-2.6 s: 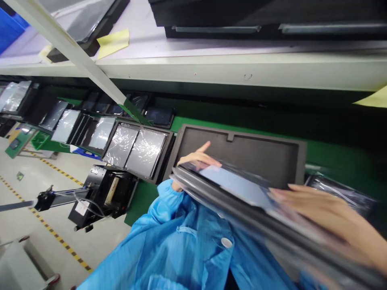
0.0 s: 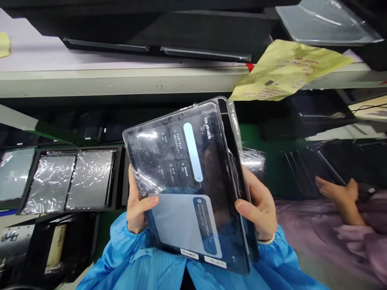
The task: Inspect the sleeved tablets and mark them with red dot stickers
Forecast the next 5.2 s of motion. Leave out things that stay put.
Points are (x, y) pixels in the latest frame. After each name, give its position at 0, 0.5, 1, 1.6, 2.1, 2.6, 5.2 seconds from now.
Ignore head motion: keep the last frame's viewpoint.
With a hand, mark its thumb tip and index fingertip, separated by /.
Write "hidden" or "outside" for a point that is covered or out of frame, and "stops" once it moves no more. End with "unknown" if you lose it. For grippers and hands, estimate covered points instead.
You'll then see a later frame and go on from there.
sleeved tablet with teal 04:28 lock screen: (184, 185) (191, 183) (194, 180) (146, 176) (151, 166) (153, 168) hidden
sleeved tablet with teal 21:46 lock screen: (237, 177) (237, 178) (240, 174) (220, 160) (198, 163) (198, 165) (224, 118)
black foam tray: (126, 181) (126, 181) (126, 181) (126, 181) (177, 166) (176, 167) (222, 113)
left hand: (155, 191)/(140, 156) (157, 188)/(143, 156) (156, 187)/(151, 162) (132, 178)/(120, 168) (144, 165)/(140, 153) (130, 176)/(128, 175) (157, 127)/(153, 126)
right hand: (235, 197)/(229, 159) (236, 199)/(224, 158) (237, 201)/(228, 158) (239, 161)/(242, 147) (219, 160)/(218, 148) (218, 163)/(220, 155) (219, 140)/(218, 143)

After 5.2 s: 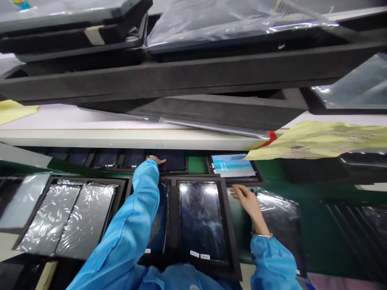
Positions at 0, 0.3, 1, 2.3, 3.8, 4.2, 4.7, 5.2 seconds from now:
sleeved grey tablet with orange wallpaper: (171, 163) (175, 160) (188, 214) (157, 263) outside outside outside outside
dark foam separator sheet: hidden hidden (232, 220) (186, 278) stops
left hand: (165, 158)/(161, 155) (167, 153)/(164, 152) (159, 233)/(147, 220) (120, 232)/(117, 203) outside/(155, 285) outside outside/(158, 273) outside
right hand: (233, 185)/(232, 187) (216, 169)/(215, 169) (203, 221)/(206, 206) (207, 235)/(207, 206) outside/(251, 276) outside/(253, 279) outside outside

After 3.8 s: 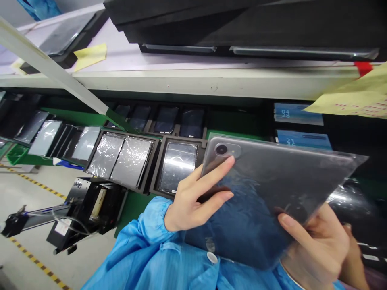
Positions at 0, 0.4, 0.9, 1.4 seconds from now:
sleeved grey tablet with orange wallpaper: (266, 201) (267, 204) (242, 204) (249, 212)
left hand: (229, 196)/(228, 155) (230, 196)/(241, 167) (205, 184)/(208, 177) (209, 200)/(217, 193)
right hand: (274, 208)/(292, 198) (274, 210)/(293, 201) (260, 211)/(265, 203) (286, 223)/(279, 209)

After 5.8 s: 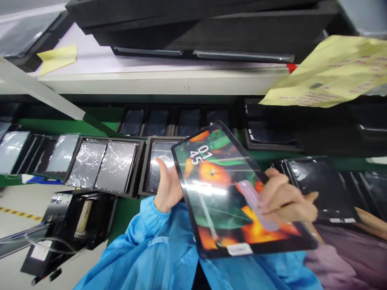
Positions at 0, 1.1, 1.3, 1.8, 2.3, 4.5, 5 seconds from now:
sleeved grey tablet with orange wallpaper: (236, 193) (208, 172) (207, 169) (209, 171) (279, 179) (245, 157) hidden
dark foam separator sheet: hidden hidden hidden (215, 140) (283, 142) hidden hidden
left hand: (165, 154)/(194, 159) (196, 155)/(191, 148) (197, 157)/(190, 149) (199, 167)/(193, 166) (248, 181)/(252, 173) unknown
right hand: (256, 212)/(253, 214) (226, 164)/(234, 149) (225, 165)/(229, 155) (224, 170)/(232, 159) (297, 175)/(291, 174) unknown

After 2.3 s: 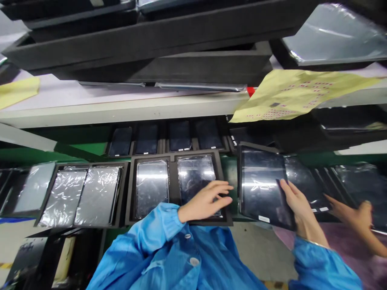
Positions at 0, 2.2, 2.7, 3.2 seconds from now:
sleeved grey tablet with orange wallpaper: (264, 185) (231, 166) hidden hidden
black foam tray: (195, 135) hidden hidden (168, 176)
pair of sleeved dark tablets: (195, 135) hidden hidden (175, 173)

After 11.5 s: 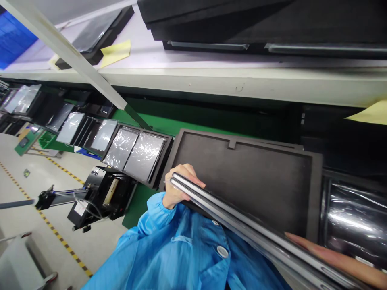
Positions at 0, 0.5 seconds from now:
left hand: (186, 199)/(194, 182) (184, 209)/(195, 186)

